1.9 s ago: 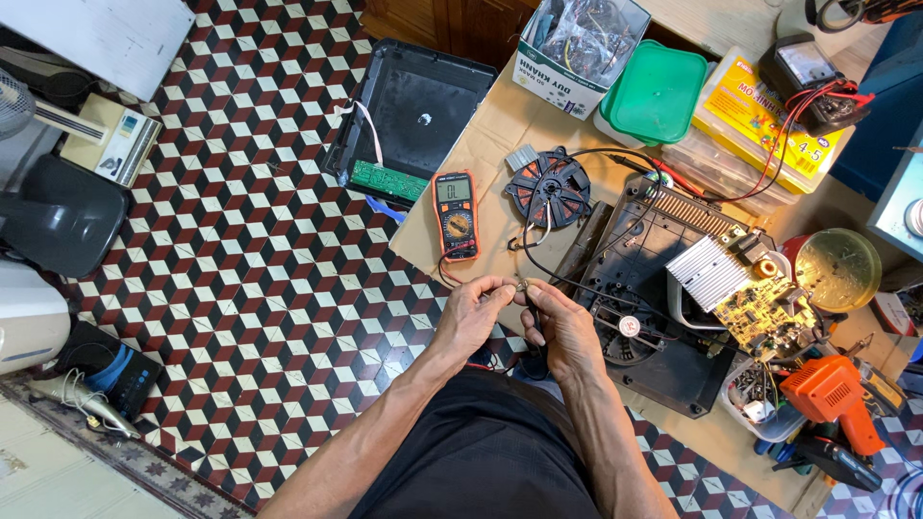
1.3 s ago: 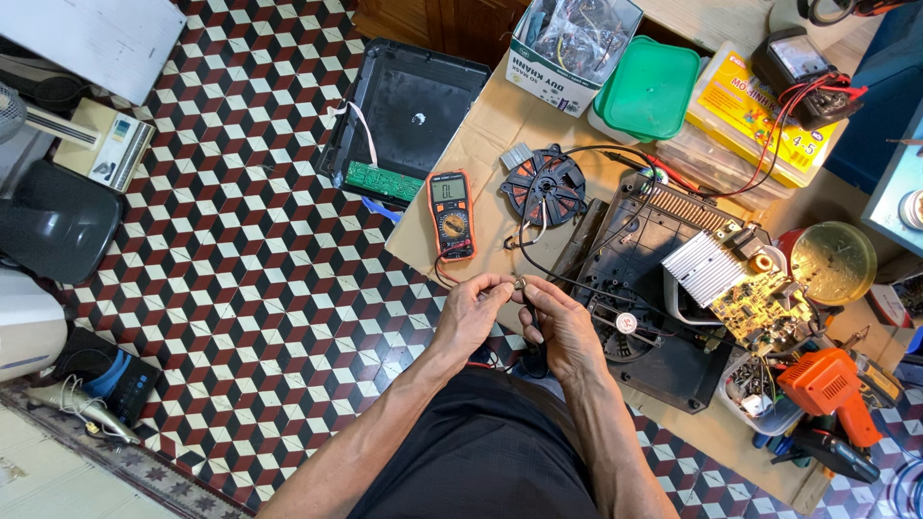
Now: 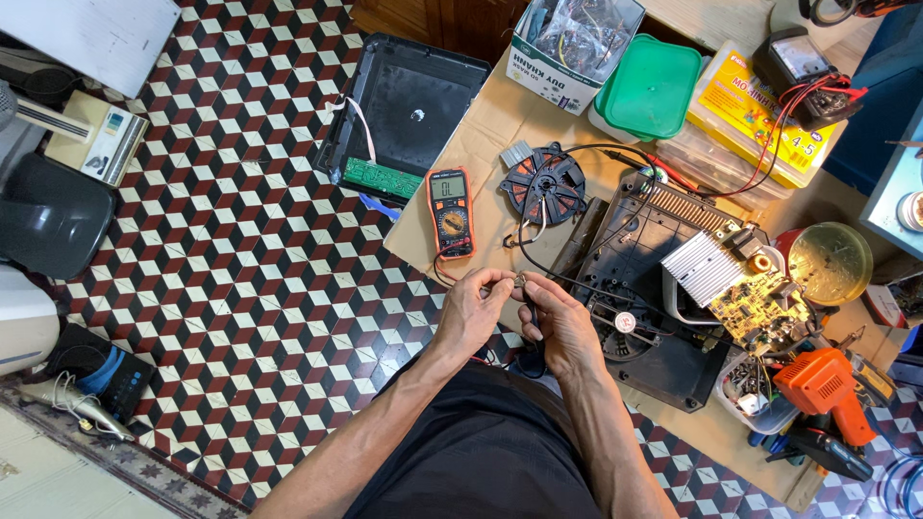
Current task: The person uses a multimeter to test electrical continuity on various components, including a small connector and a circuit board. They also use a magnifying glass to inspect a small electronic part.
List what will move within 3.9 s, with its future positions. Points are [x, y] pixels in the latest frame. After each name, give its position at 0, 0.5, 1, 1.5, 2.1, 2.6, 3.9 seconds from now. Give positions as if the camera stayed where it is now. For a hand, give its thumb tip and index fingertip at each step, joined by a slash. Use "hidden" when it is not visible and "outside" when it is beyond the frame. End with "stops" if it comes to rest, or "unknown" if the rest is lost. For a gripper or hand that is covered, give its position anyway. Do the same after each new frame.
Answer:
black multimeter probe: [532, 311] [541, 296] [543, 276] [550, 266] [555, 257] [563, 250] [559, 237]
red multimeter probe: [486, 290] [495, 275] [496, 253] [503, 244] [506, 235] [518, 226] [520, 200]
small electronic component: [519, 280] [530, 265] [532, 245] [537, 237] [542, 229] [552, 219] [541, 205]
left hand: [508, 282]/[512, 280] [519, 269]/[524, 263] [520, 247]/[528, 245] [527, 238]/[533, 236] [530, 228]/[535, 226] [541, 220]/[546, 220] [534, 195]/[532, 193]
right hand: [534, 285]/[524, 274] [545, 270]/[535, 259] [545, 251]/[536, 240] [551, 240]/[543, 232] [555, 232]/[547, 224] [565, 225]/[556, 216] [553, 211]/[540, 206]

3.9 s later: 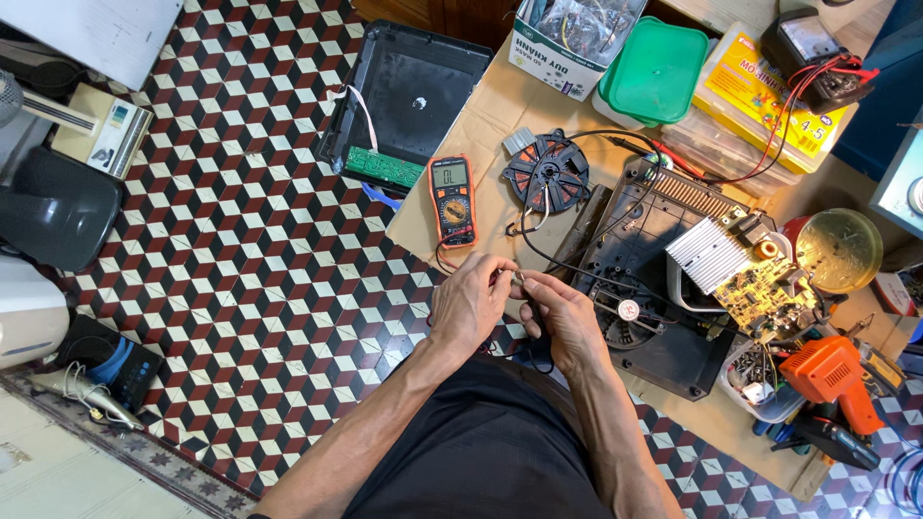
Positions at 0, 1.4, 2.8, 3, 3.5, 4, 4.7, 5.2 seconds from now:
black multimeter probe: [535, 308] outside [819, 336] [825, 344] [822, 349] [820, 350] [825, 355] [827, 354]
red multimeter probe: [495, 277] [709, 291] [714, 316] [719, 322] [723, 325] [726, 327] [715, 329] [727, 329]
small electronic component: [516, 278] [759, 289] [752, 309] [759, 317] [758, 322] stops
left hand: [507, 273]/[506, 269] [753, 297]/[753, 290] [742, 312]/[734, 306] [746, 318]/[737, 313] [751, 322]/[740, 317] [756, 325]/[744, 320] [743, 327]/[736, 322] [757, 327]/[745, 322]
right hand: [528, 283]/[517, 274] outside [783, 322]/[770, 311] [785, 328]/[773, 318] [784, 332]/[771, 321] [783, 334]/[772, 323] [791, 337]/[780, 328] [790, 335]/[783, 327]

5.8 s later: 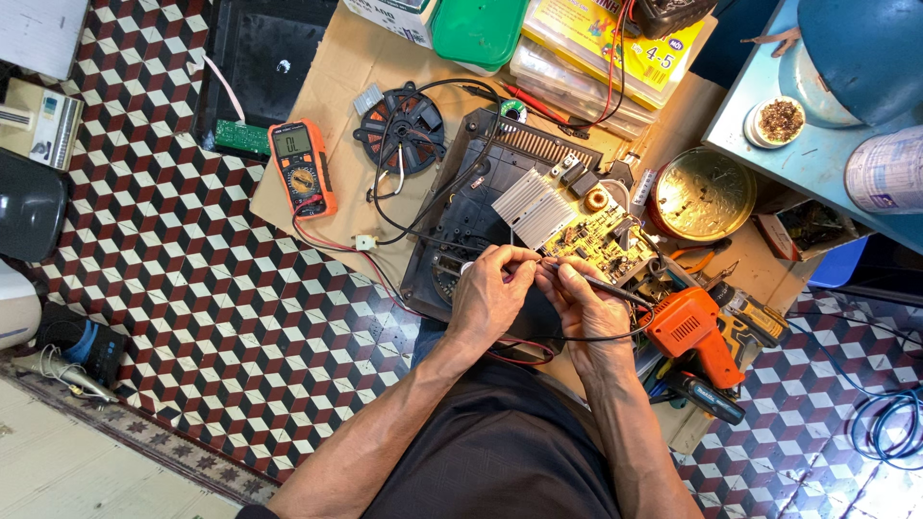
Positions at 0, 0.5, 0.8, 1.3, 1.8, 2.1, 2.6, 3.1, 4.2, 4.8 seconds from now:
black multimeter probe: [606, 288] [603, 287] [603, 286] [602, 291] [600, 291] [554, 263] [459, 237] [406, 231] [396, 226] [395, 223]
red multimeter probe: [508, 268] [504, 265] [502, 264] [500, 268] [499, 270] [457, 260] [369, 235] [323, 223] [323, 214] [318, 212]
small electronic component: [547, 262] [549, 262] [549, 260] [547, 264] [542, 264] [499, 246] [406, 220] [364, 215] [353, 205] [349, 206]
left hand: [533, 264]/[531, 260] [532, 265]/[538, 258] [533, 265]/[540, 258] [530, 266]/[539, 260] [528, 266]/[536, 261] [477, 251]/[484, 245] [385, 225]/[396, 221] [333, 215]/[350, 216] [333, 208]/[348, 206] [329, 210]/[342, 207]
right hand: [571, 271]/[568, 264] [575, 269]/[568, 259] [576, 268]/[568, 258] [574, 271]/[567, 262] [567, 275]/[560, 265] [522, 249]/[516, 243] [425, 223]/[424, 221] [380, 215]/[380, 214] [368, 207]/[368, 207] [365, 206]/[367, 207]

